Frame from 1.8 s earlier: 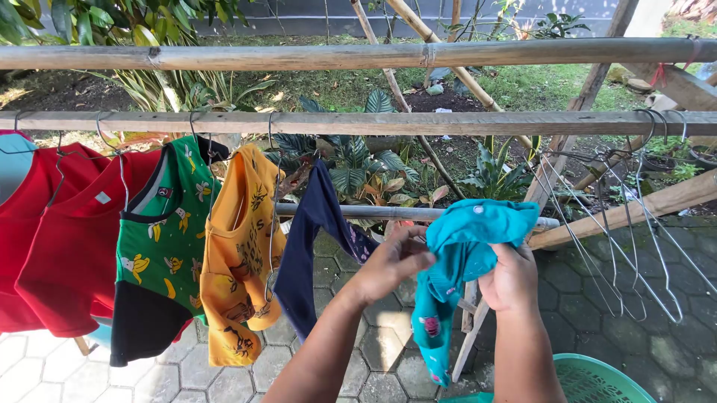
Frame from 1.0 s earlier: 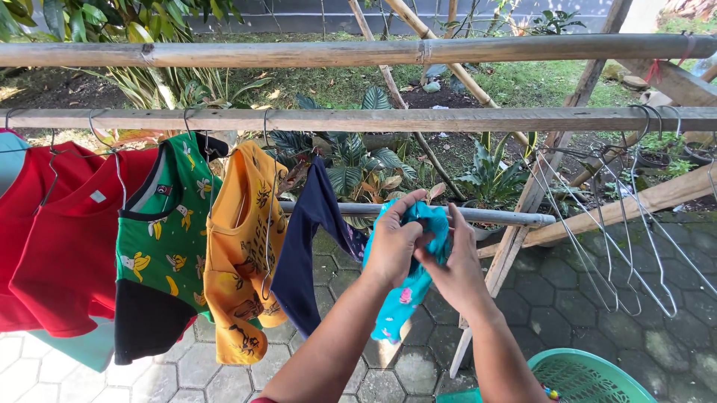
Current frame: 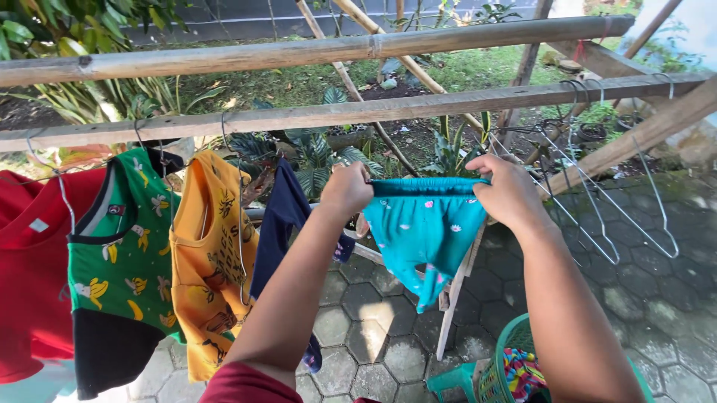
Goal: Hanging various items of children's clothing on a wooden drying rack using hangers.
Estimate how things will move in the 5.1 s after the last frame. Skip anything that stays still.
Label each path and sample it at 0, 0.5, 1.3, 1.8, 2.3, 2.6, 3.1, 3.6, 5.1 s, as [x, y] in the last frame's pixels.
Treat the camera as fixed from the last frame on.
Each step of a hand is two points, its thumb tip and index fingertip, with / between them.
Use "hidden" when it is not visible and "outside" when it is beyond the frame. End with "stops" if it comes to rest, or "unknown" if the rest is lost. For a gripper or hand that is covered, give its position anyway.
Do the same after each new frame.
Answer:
teal patterned baby pants: [426, 226] [424, 224] [485, 251] [478, 246] [474, 247] [486, 257] [492, 278] [464, 270] [437, 273]
dark wire hanger: hidden hidden hidden [505, 172] [501, 168] [498, 163] [488, 169] [480, 163] [448, 184]
left hand: [365, 185]/[365, 178] [381, 171]/[392, 165] [449, 201]/[455, 185] [444, 205]/[448, 186] [442, 205]/[445, 193] [451, 213]/[454, 201] [479, 226]/[486, 215] [481, 201]/[494, 202] [439, 196]/[451, 199]
right hand: [476, 186]/[472, 166] [496, 181]/[489, 168] [540, 225]/[550, 204] [528, 229]/[528, 210] [537, 227]/[535, 212] [548, 232]/[540, 215] [539, 248]/[535, 233] [497, 262]/[496, 231] [609, 219]/[601, 194]

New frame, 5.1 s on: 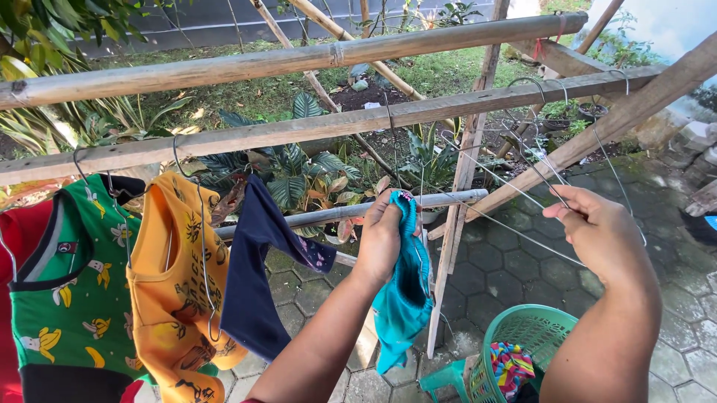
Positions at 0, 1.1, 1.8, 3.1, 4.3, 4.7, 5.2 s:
teal patterned baby pants: [404, 280] [458, 318] [441, 309] [460, 276] [392, 242] [389, 234] [392, 230]
dark wire hanger: [409, 190] [471, 243] [465, 262] [478, 171] [467, 171] stops
thin grey wire hanger: [532, 196] [496, 177] [573, 173] [564, 190] stops
pale blue wire hanger: [551, 168] [551, 168] [583, 178] [592, 185] stops
left hand: [401, 203]/[413, 205] [468, 249]/[480, 246] [451, 241]/[461, 236] [482, 218]/[497, 202] [401, 169]/[411, 160] [358, 163]/[360, 156] [355, 163]/[367, 163]
right hand: [562, 213]/[554, 189] [508, 197]/[502, 182] [586, 191]/[588, 177] [481, 173]/[470, 161] [415, 252]/[448, 206] [442, 218]/[435, 211] [437, 248]/[435, 226]

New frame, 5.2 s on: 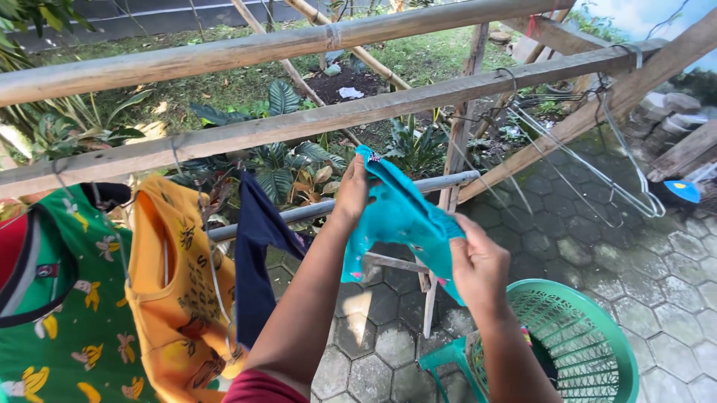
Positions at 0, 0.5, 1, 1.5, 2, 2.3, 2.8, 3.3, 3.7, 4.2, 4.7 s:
teal patterned baby pants: [403, 221] [442, 210] [467, 202] [447, 199] [427, 206] [423, 200] [413, 195] [413, 192] [445, 206] [446, 208] [448, 213]
dark wire hanger: [482, 151] [482, 151] [482, 151] [450, 164] [432, 175] [430, 171] [423, 168] [432, 162] [452, 151] [459, 157] [466, 159]
left hand: [359, 155]/[369, 154] [417, 150]/[428, 141] [464, 166]/[464, 166] [434, 163]/[430, 167] [405, 157]/[406, 147] [383, 163]/[378, 150] [365, 136]/[362, 145] [352, 133]/[344, 142] [448, 184]/[452, 170] [452, 184]/[455, 173] [455, 187]/[457, 177]
right hand: [455, 236]/[451, 214] [455, 242]/[446, 218] [480, 218]/[473, 194] [475, 196]/[488, 175] [472, 205]/[485, 203] [473, 207]/[485, 206] [470, 212]/[483, 211] [488, 212]/[479, 196] [502, 231]/[494, 221] [467, 242]/[472, 241] [493, 231]/[483, 227]

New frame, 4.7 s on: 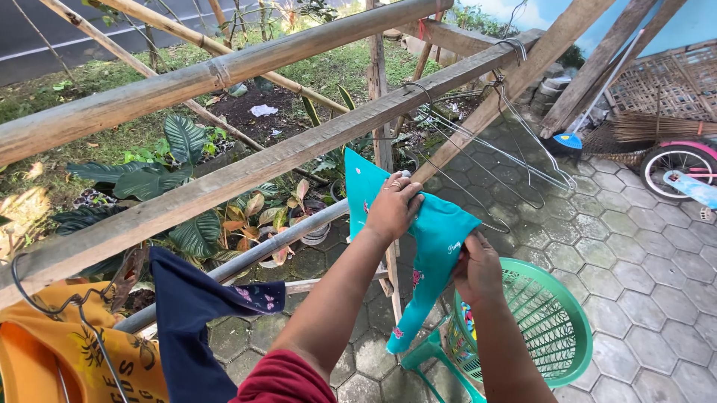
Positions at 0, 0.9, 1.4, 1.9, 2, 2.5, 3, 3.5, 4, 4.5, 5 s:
teal patterned baby pants: [423, 226] [426, 234] [424, 235] [389, 195] [394, 192] [377, 204] [383, 209] [362, 221] [306, 257] [273, 273] [298, 318]
dark wire hanger: [431, 174] [430, 181] [424, 171] [397, 159] [398, 156] [369, 159] [377, 158] [346, 182] [273, 230] [255, 242] [258, 246]
left hand: [422, 198]/[420, 188] [418, 201]/[419, 186] [416, 209]/[421, 174] [405, 229]/[383, 192] [393, 225]/[386, 200] [363, 236]/[369, 228] [375, 246]/[384, 239] [360, 274]/[374, 257] [313, 316]/[321, 297] [311, 333]/[310, 318] [301, 333]/[277, 304]
right hand: [470, 232]/[461, 231] [487, 246]/[513, 230] [468, 250]/[465, 230] [397, 270]/[394, 241] [402, 251]/[392, 232] [392, 196]/[391, 183] [383, 143]/[385, 131] [343, 161]/[353, 123] [272, 198]/[269, 156] [241, 218]/[234, 177] [259, 290]/[255, 245]

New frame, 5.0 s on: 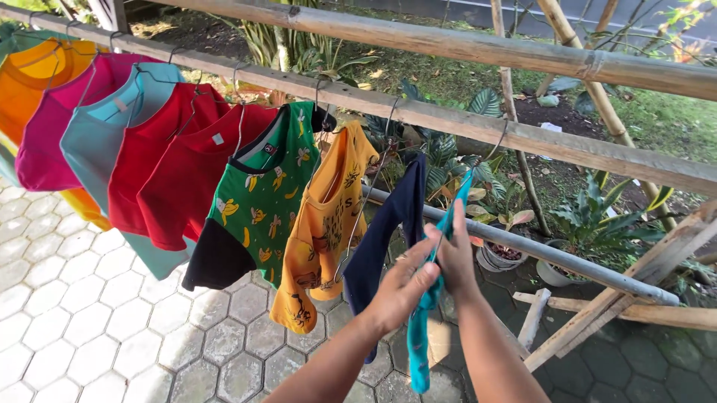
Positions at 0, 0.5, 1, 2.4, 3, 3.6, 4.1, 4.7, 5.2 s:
teal patterned baby pants: [435, 269] [432, 213] [420, 225] [473, 296] [500, 260] [469, 239] [463, 225] [458, 223] [454, 237]
dark wire hanger: [462, 199] [451, 197] [433, 189] [473, 222] [505, 221] [499, 219] [495, 204] [495, 189] [497, 190]
left hand: [435, 270]/[436, 242] [438, 279]/[460, 258] [430, 275]/[451, 257] [456, 228]/[461, 203] [490, 258]/[495, 233] [507, 293]/[510, 257] [504, 280]/[509, 252] [486, 257]/[495, 229] [497, 271]/[505, 247]
right hand: [430, 229]/[455, 202] [439, 222]/[437, 199] [441, 221]/[442, 205] [512, 228]/[509, 208] [535, 203]/[532, 192] [513, 188]/[501, 184] [519, 167]/[506, 164] [518, 146]/[509, 144] [515, 144]/[508, 143]

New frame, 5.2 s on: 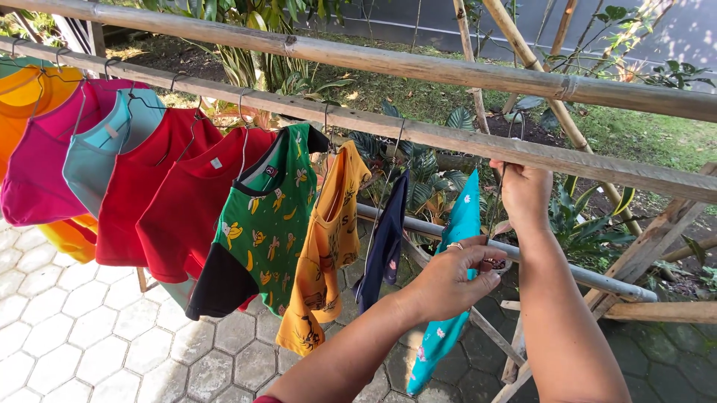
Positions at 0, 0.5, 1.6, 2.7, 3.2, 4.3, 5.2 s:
teal patterned baby pants: [457, 252] [457, 245] [442, 294] stops
dark wire hanger: [500, 207] [501, 214] [484, 232] stops
navy baby pants: [385, 237] [385, 237] [374, 263] [364, 228] [412, 271] [334, 320] [407, 298]
twisted wire hanger: [384, 193] [384, 193] [386, 194] [400, 202] [440, 217] [390, 263] [446, 244]
left hand: [496, 282]/[502, 258] [501, 304]/[508, 274] [411, 249]/[403, 208] [402, 251]/[408, 239] [413, 309]/[424, 288] [310, 315]/[351, 291] [334, 271]/[335, 218]
right hand: [499, 158]/[493, 158] [510, 168]/[500, 163] [517, 218]/[530, 184] [433, 213]/[447, 173] [429, 192]/[421, 176] [431, 273]/[419, 268] [461, 238]/[467, 238]

